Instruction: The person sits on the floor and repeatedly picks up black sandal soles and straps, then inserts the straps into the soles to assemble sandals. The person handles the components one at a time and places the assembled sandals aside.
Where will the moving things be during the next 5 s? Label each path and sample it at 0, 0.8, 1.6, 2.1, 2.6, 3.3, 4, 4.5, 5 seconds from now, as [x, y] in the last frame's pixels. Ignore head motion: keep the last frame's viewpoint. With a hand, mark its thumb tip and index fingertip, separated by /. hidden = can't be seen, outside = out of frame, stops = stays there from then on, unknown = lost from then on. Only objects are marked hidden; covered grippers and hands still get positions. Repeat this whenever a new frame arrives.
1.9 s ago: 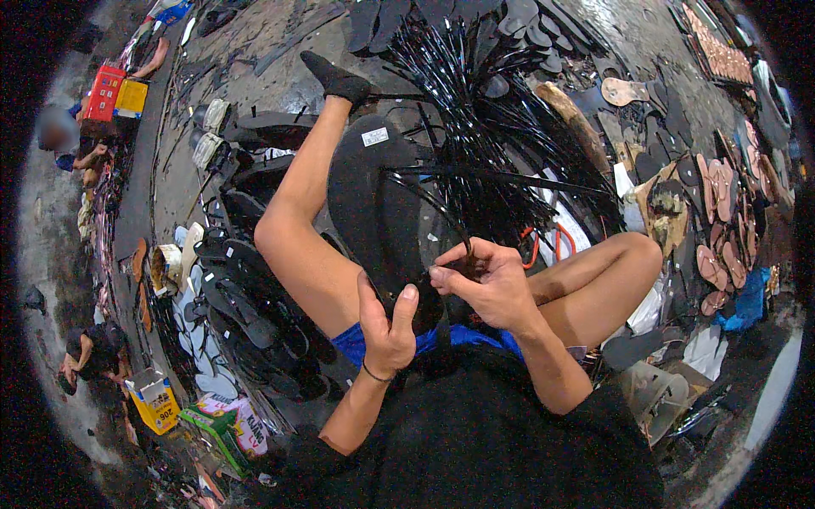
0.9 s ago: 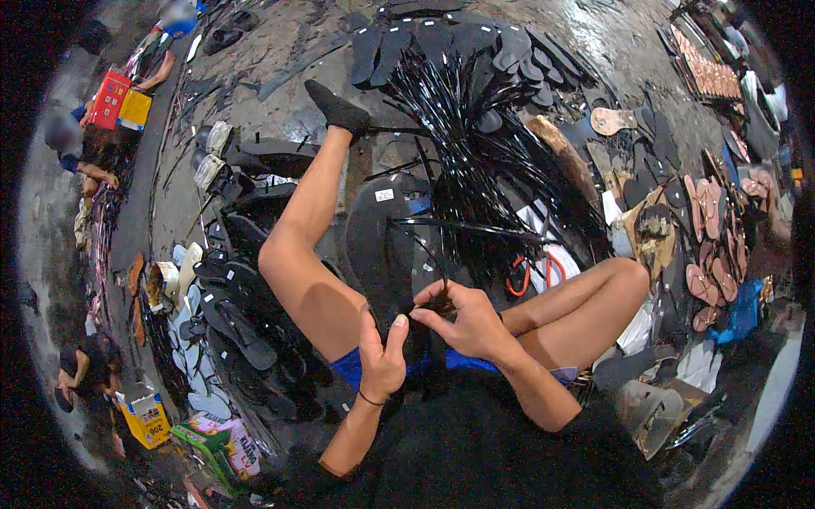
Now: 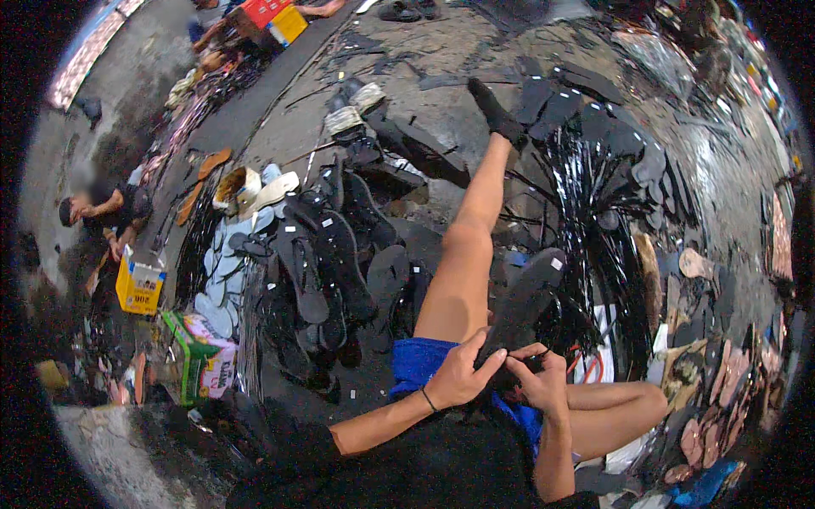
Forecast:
black sandal with white sticker: [520, 316] [524, 312] [469, 357] [479, 351] [497, 353] [526, 333] [373, 245] [435, 262] [487, 260]
single black strap: hidden hidden hidden hidden hidden hidden hidden [577, 276] [543, 286]
left hand: [502, 353]/[500, 334] [508, 343]/[511, 322] [474, 345]/[471, 334] [484, 356]/[489, 319] [503, 353]/[516, 319] [516, 344]/[508, 314] [378, 263]/[368, 241] [432, 286]/[426, 257] [484, 290]/[482, 255]
right hand: [508, 361]/[515, 357] [522, 357]/[526, 342] [500, 347]/[506, 340] [500, 356]/[509, 351] [523, 348]/[533, 335] [558, 296]/[570, 267] [570, 278]/[583, 273] [588, 272]/[589, 267] [561, 270]/[554, 266]

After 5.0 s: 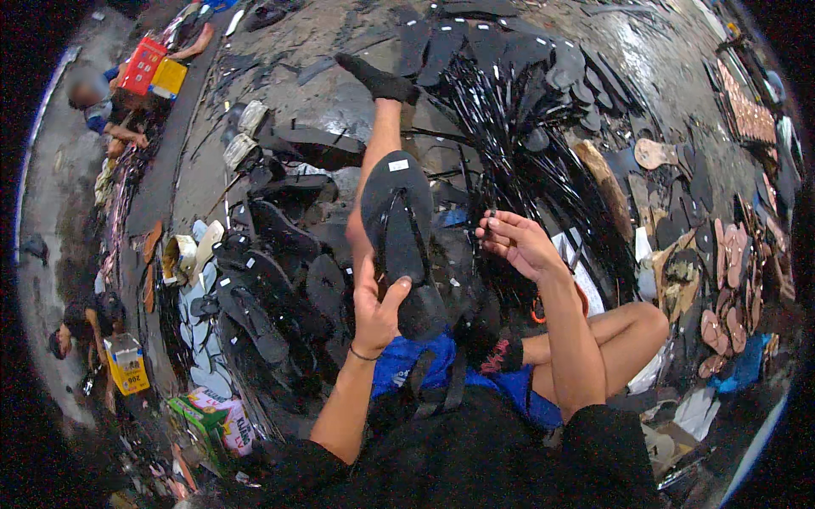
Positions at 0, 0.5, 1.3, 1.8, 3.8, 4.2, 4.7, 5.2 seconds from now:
black sandal with white sticker: [401, 244] [461, 226] [467, 219] [469, 216] [475, 212] [485, 191] stops
single black strap: [481, 242] [477, 228] [480, 227] [481, 233] [483, 234] [495, 226] [495, 219] [494, 219]
left hand: [408, 277]/[395, 240] [449, 257]/[449, 231] [450, 255]/[446, 228] [454, 255]/[446, 226] [466, 255]/[450, 218] [479, 222]/[476, 223] [479, 217]/[477, 224] [479, 214]/[476, 225]
right hand: [494, 219]/[487, 216] [480, 236]/[474, 232] [486, 234]/[479, 235] [484, 240]/[480, 240] [484, 230]/[481, 229] [498, 218]/[493, 218] stops

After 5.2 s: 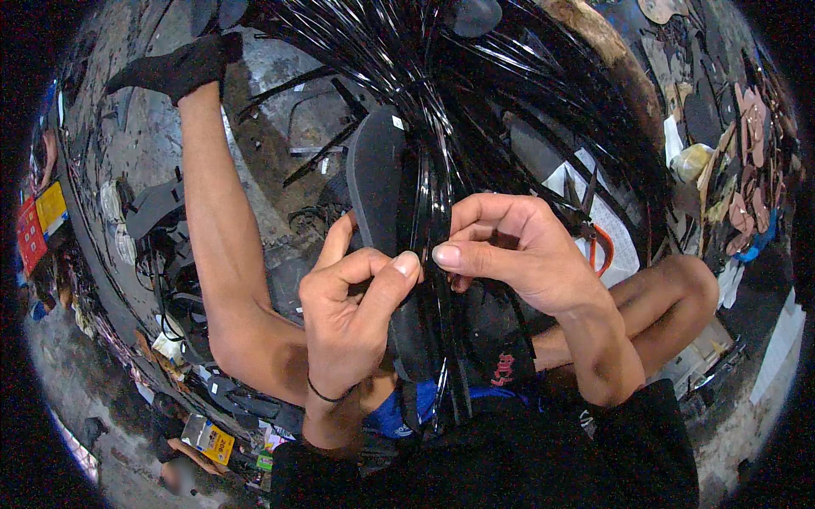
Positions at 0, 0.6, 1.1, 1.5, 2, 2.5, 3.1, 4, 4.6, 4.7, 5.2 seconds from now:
black sandal with white sticker: [395, 239] [264, 329] [236, 369] [237, 417] stops
large bundle of glossy black straps: [427, 99] [427, 99] [398, 127] [184, 314] [196, 259] [92, 224] [172, 175] [157, 210] stops
smaller bunch of black straps: [567, 92] [567, 92] [567, 92] [567, 92] [526, 60] [559, 72] [561, 86] [501, 120] [486, 113] [484, 107] [511, 87]
few loose black straps: hidden hidden hidden [432, 174] [432, 174] [432, 174] [432, 174] [404, 186] [415, 194] [414, 179] [327, 185]
left hand: [411, 260]/[414, 278] [262, 363]/[277, 357] [240, 388]/[223, 392] [220, 309]/[242, 265] [160, 214]/[174, 202] [67, 180]/[73, 179] [167, 141]/[132, 128] [458, 180]/[451, 173] [415, 100]/[368, 92] [416, 93]/[365, 82] [271, 85]/[290, 83]
right hand: [443, 255]/[437, 242] [494, 150]/[524, 121] [400, 163]/[428, 102] [310, 395]/[267, 324] [506, 104]/[493, 86] [545, 69]/[545, 59] [516, 119]/[535, 83] [564, 124]/[565, 113] [422, 154]/[423, 125] [441, 94]/[457, 62] [612, 46]/[623, 28]

